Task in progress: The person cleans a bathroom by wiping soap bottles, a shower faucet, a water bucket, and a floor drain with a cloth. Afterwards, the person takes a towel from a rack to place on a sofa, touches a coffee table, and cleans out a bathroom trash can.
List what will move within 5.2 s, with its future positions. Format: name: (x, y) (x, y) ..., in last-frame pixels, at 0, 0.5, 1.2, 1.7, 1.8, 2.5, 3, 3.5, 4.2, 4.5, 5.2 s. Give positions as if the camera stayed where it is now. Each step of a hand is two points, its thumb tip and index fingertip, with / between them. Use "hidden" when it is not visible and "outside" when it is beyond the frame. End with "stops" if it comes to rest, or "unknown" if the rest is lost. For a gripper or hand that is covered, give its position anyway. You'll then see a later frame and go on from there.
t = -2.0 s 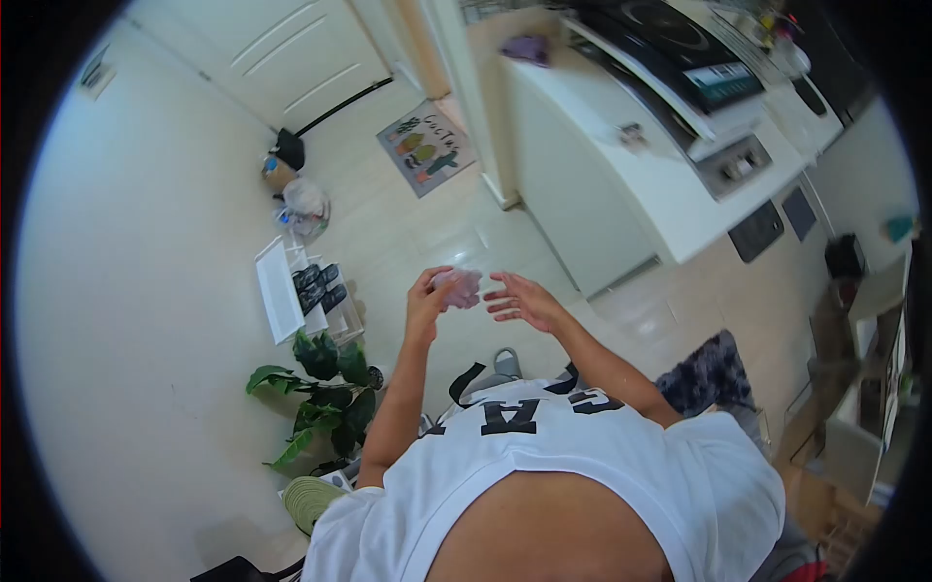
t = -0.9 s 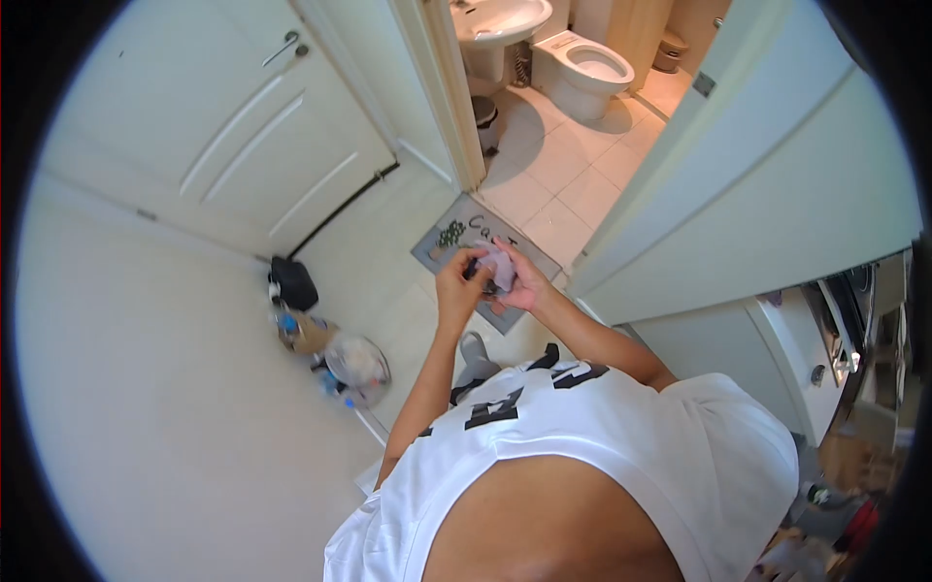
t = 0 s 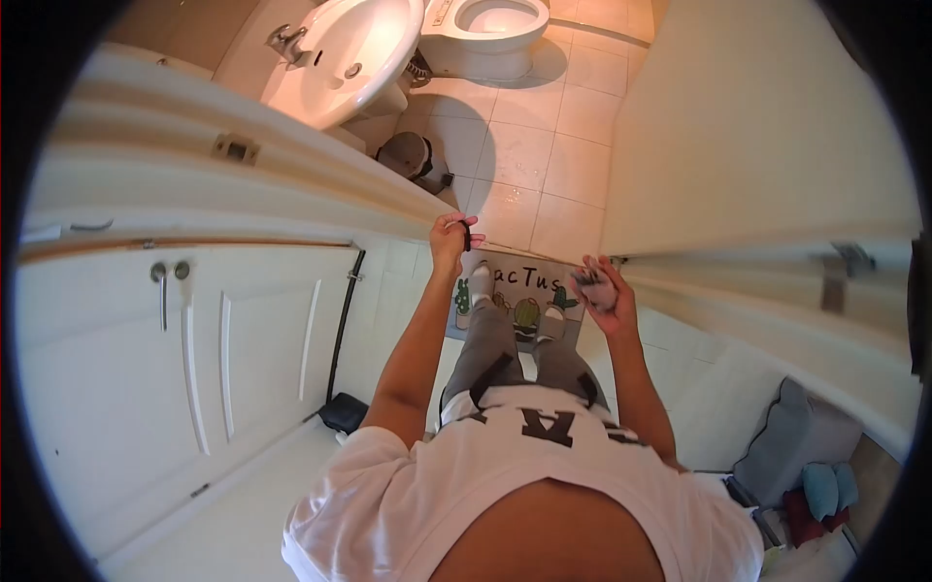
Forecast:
small purple-gray cloth: (594, 288) (537, 298) (523, 280) (513, 269) (516, 254) hidden hidden hidden (436, 481) (450, 489) hidden
black hair tie: (466, 236) hidden hidden hidden (468, 160) (504, 301) (529, 420) (518, 446) (526, 404) (529, 385) (525, 357)
steel pedal trash can with lid and black liner: (412, 160) (412, 160) (415, 163) (482, 163) (500, 172) (557, 329) (536, 418) (519, 443) (531, 418) (541, 382) (536, 352)
left hand: (465, 221)/(461, 211) (417, 161)/(420, 162) (382, 151)/(386, 153) (435, 145)/(442, 146) (448, 147)/(453, 150) (544, 290)/(541, 300) (546, 405)/(537, 413) (536, 438)/(528, 445) (533, 414)/(527, 412) (538, 381)/(531, 382) (528, 360)/(523, 354)
right hand: (610, 261)/(599, 256) (552, 286)/(548, 279) (538, 267)/(533, 263) (533, 258)/(522, 258) (532, 243)/(531, 241) (553, 315)/(554, 316) (536, 395)/(532, 393) (452, 484)/(451, 484) (445, 491)/(448, 490) (460, 499)/(459, 499) (508, 385)/(511, 388)

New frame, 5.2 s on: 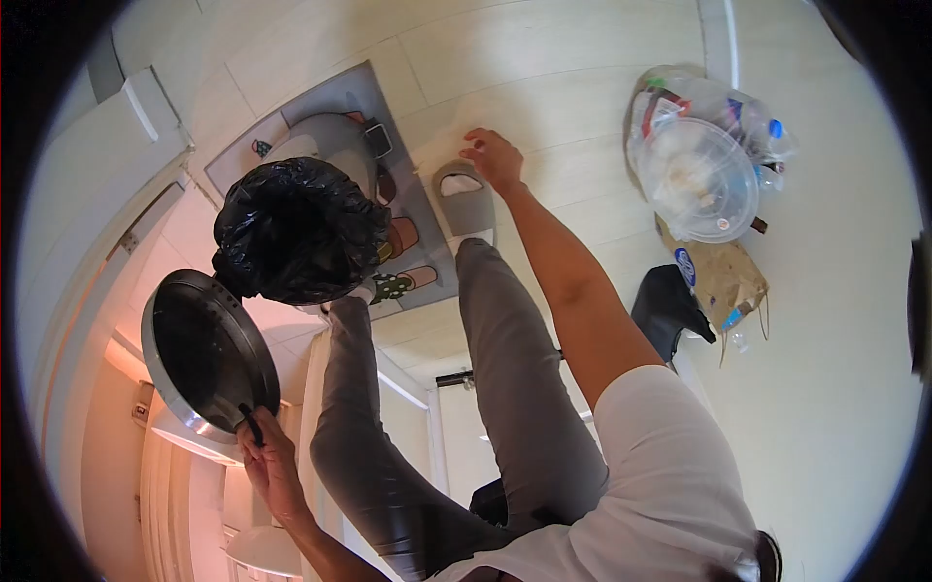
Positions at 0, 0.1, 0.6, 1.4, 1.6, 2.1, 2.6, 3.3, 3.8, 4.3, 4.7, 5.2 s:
small purple-gray cloth: hidden hidden hidden (751, 215) hidden hidden hidden hidden hidden hidden (350, 577) outside
black hair tie: (252, 426) (255, 415) (271, 407) (299, 395) (299, 391) (335, 335) (316, 402) hidden hidden (289, 403) (289, 539) outside
steel pedal trash can with lid and black liner: (303, 221) (298, 224) (286, 225) (250, 267) (233, 288) (262, 266) (208, 366) (256, 433) (267, 434) (275, 437) stops
left hand: (246, 427)/(250, 441) (244, 421)/(246, 429) (245, 404)/(249, 407) (240, 399)/(253, 389) (240, 393)/(260, 373) (291, 307)/(309, 287) (306, 407)/(314, 382) (271, 372)/(269, 366) (270, 382)/(270, 377) (276, 394)/(279, 391) (278, 523)/(283, 517) outside
right hand: (463, 149)/(469, 135) (426, 158)/(428, 140) (394, 174)/(392, 168) (752, 183)/(752, 173) (429, 227)/(430, 194) (332, 237)/(332, 215) (221, 356)/(226, 343) (251, 414)/(249, 407) (262, 423)/(259, 412) (229, 373)/(229, 367) (313, 566)/(300, 553) outside

